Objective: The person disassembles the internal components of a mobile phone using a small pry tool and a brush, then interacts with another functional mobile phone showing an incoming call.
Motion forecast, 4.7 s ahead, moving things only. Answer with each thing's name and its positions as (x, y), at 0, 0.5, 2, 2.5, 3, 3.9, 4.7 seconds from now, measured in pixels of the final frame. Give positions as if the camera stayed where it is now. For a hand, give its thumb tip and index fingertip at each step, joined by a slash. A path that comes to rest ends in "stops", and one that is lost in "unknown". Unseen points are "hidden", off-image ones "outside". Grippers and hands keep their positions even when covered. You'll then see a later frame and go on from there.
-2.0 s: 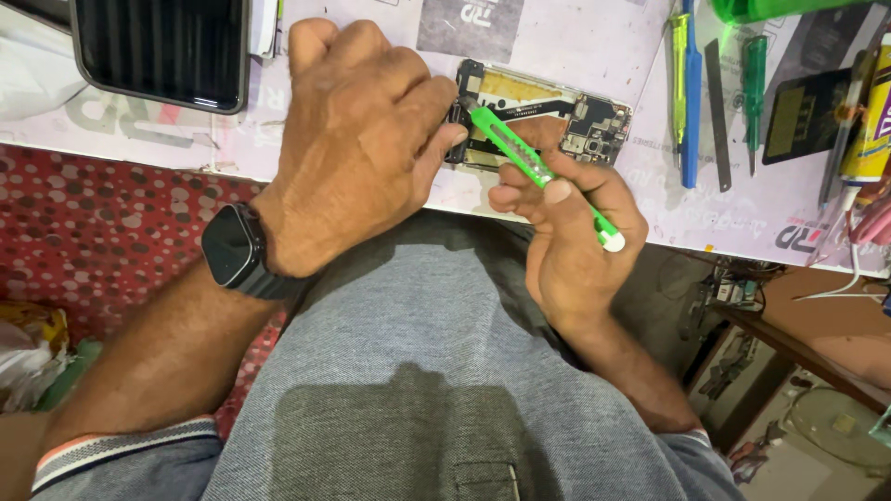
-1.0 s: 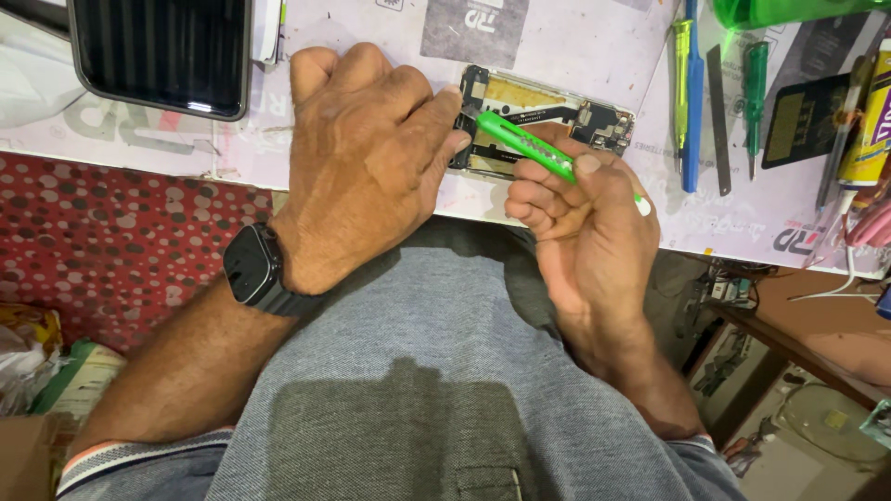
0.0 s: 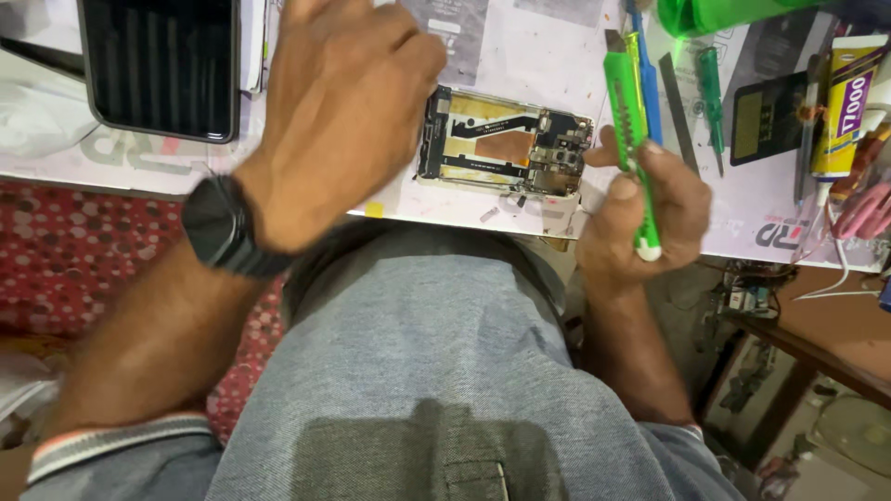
green utility knife: (632, 150) (636, 138) (637, 145) (557, 214) (542, 207) (522, 175) (528, 192)
left hand: (420, 73)/(416, 80) (452, 44)/(457, 42) unknown
right hand: (630, 177)/(652, 152) (631, 169)/(660, 136) (633, 181)/(659, 149) (548, 223)/(567, 197) (541, 213)/(552, 193) (516, 179)/(529, 156) (519, 197)/(533, 175)

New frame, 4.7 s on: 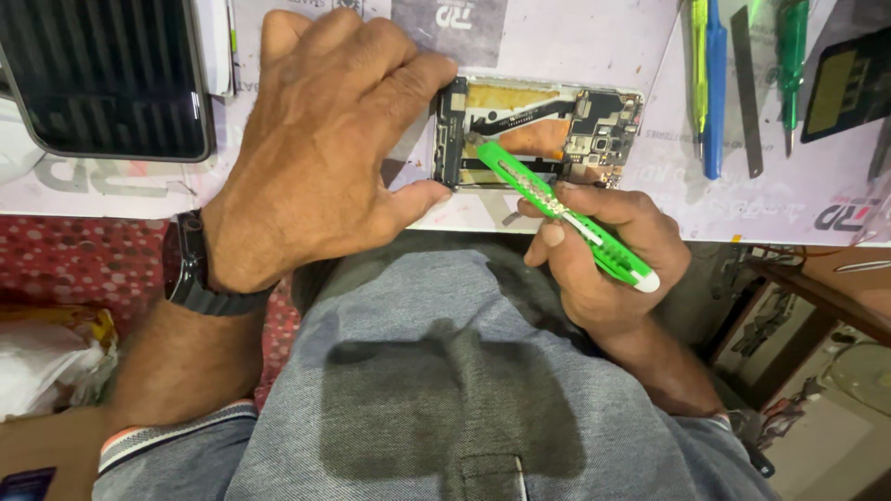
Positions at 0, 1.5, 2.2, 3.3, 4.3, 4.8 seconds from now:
green utility knife: (564, 213) (563, 213) (563, 210) (570, 204) (586, 211) (538, 138)
small black speaker module: (450, 132) (450, 132) (450, 132) (450, 132) (435, 144) (435, 145)
opened phone chassis: (537, 135) (537, 135) (537, 135) (537, 135) (537, 135) (524, 149)
left hand: (441, 199)/(448, 68) (441, 203)/(449, 90) stops
right hand: (554, 216)/(570, 193) (554, 221)/(565, 193) (561, 217)/(557, 193) (580, 210)/(562, 183) (544, 221)/(582, 191) (477, 194)/(519, 134)

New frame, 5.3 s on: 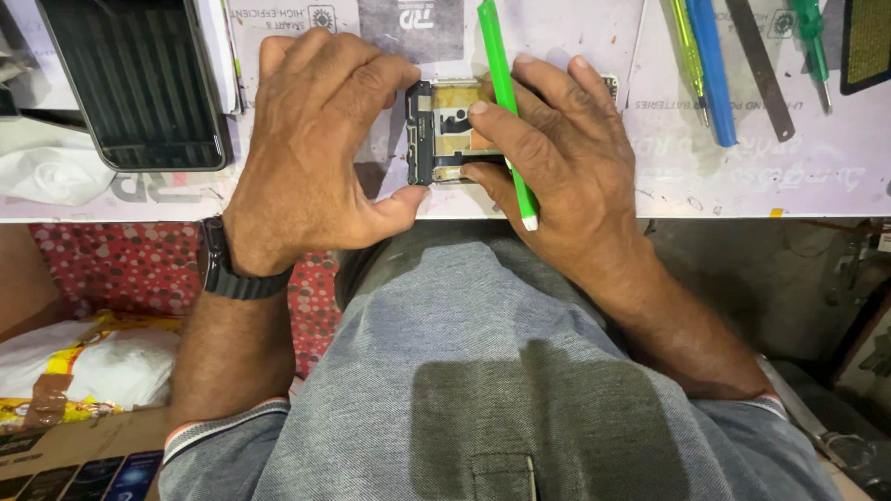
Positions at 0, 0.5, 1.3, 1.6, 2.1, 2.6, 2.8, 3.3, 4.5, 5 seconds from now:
green utility knife: (507, 110) (506, 110) (509, 106) (516, 107) (553, 71) (548, 125) (508, 94) (466, 66) (475, 56) (455, 47)
small black speaker module: (419, 134) (419, 133) (401, 121) (399, 121) (392, 121) (397, 139) (399, 135) (399, 130) (379, 100) (383, 127)
opened phone chassis: (511, 131) (510, 129) (515, 127) (514, 127) (528, 104) (509, 123) (489, 124) stops
left hand: (415, 190)/(408, 78) (419, 191)/(408, 76) (402, 190)/(384, 66) (395, 189)/(379, 69) (387, 183)/(367, 78) (395, 199)/(376, 82) (400, 192)/(374, 78) (402, 195)/(373, 83) (374, 133)/(367, 68) (375, 142)/(357, 97)
right hand: (461, 171)/(478, 109) (461, 168)/(476, 107) (480, 156)/(482, 108) (468, 177)/(489, 108) (488, 172)/(532, 65) (498, 151)/(525, 116) (465, 140)/(489, 79) (421, 111)/(453, 66) (420, 92)/(447, 47) (412, 82)/(438, 33)

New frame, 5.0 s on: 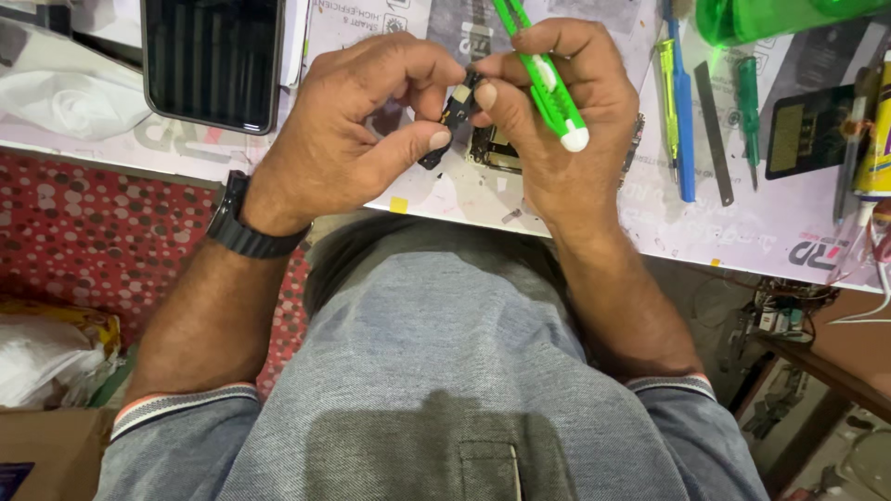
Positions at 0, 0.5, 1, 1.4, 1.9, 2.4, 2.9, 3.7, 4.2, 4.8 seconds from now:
green utility knife: (535, 63) (545, 59) (566, 62) (593, 67) (578, 50) (570, 48) (570, 48) (556, 52) (632, 63) (669, 95)
small black speaker module: (451, 117) (449, 110) (461, 108) (489, 111) (473, 92) (474, 96) (470, 100) (462, 109) (442, 40) (430, 18)
left hand: (445, 128)/(449, 81) (433, 116)/(432, 61) (373, 150)/(390, 116) (371, 153)/(400, 147) (424, 122)/(431, 106) (430, 124)/(439, 105) (423, 124)/(437, 106) (433, 132)/(437, 111) (430, 62)/(427, 35) (397, 63)/(408, 19)
right hand: (487, 83)/(524, 48) (493, 77)/(531, 44) (512, 75)/(553, 35) (538, 78)/(583, 43) (525, 59)/(573, 19) (523, 63)/(566, 35) (523, 68)/(565, 36) (511, 77)/(554, 40) (585, 78)/(639, 45) (610, 122)/(674, 64)

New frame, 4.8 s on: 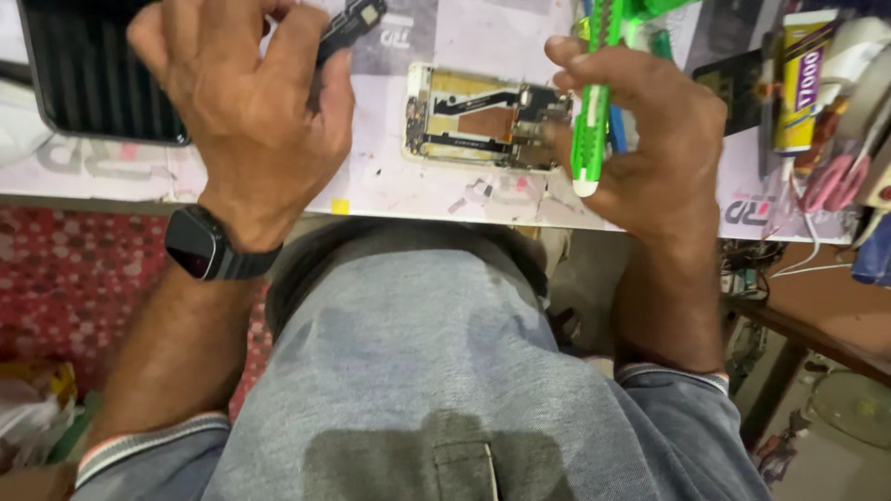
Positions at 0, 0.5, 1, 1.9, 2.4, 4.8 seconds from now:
green utility knife: (594, 86) (631, 31) outside outside stops
small black speaker module: (344, 29) (339, 8) (360, 39) outside (313, 1) outside
left hand: (317, 78)/(319, 32) (339, 56)/(333, 47) (337, 87)/(344, 74) (340, 19)/(296, 50) (351, 70)/(306, 102) unknown
right hand: (537, 119)/(585, 58) (653, 96)/(681, 30) (588, 34)/(594, 34) (555, 75)/(591, 80) outside/(630, 6) (451, 74)/(477, 57)

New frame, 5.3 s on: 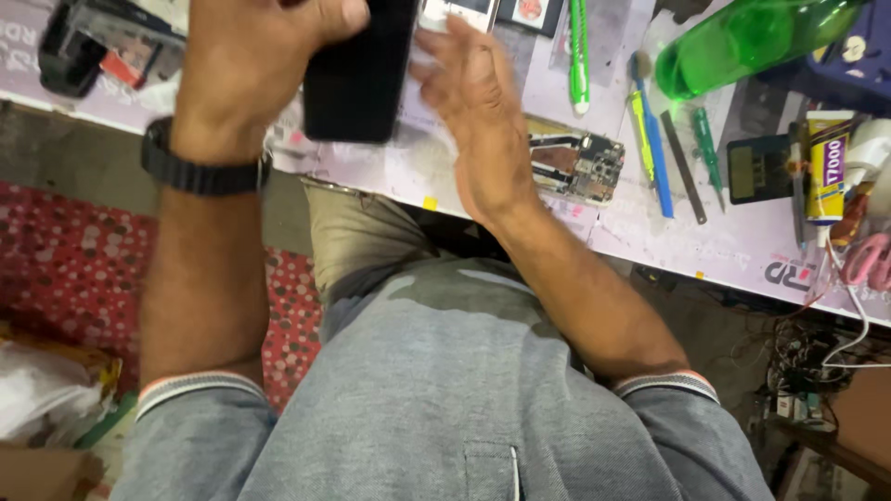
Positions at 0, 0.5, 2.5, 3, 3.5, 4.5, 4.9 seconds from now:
black smartphone: (362, 49) (396, 62) (326, 67) (322, 70) (323, 59) stops
left hand: (361, 19)/(319, 4) (366, 15)/outside unknown
right hand: (480, 59)/(430, 24) (476, 40)/(361, 50) (323, 163)/(337, 62) (294, 138)/(309, 18) (488, 191)/(505, 122) (483, 206)/(515, 151) (487, 220)/(512, 162)

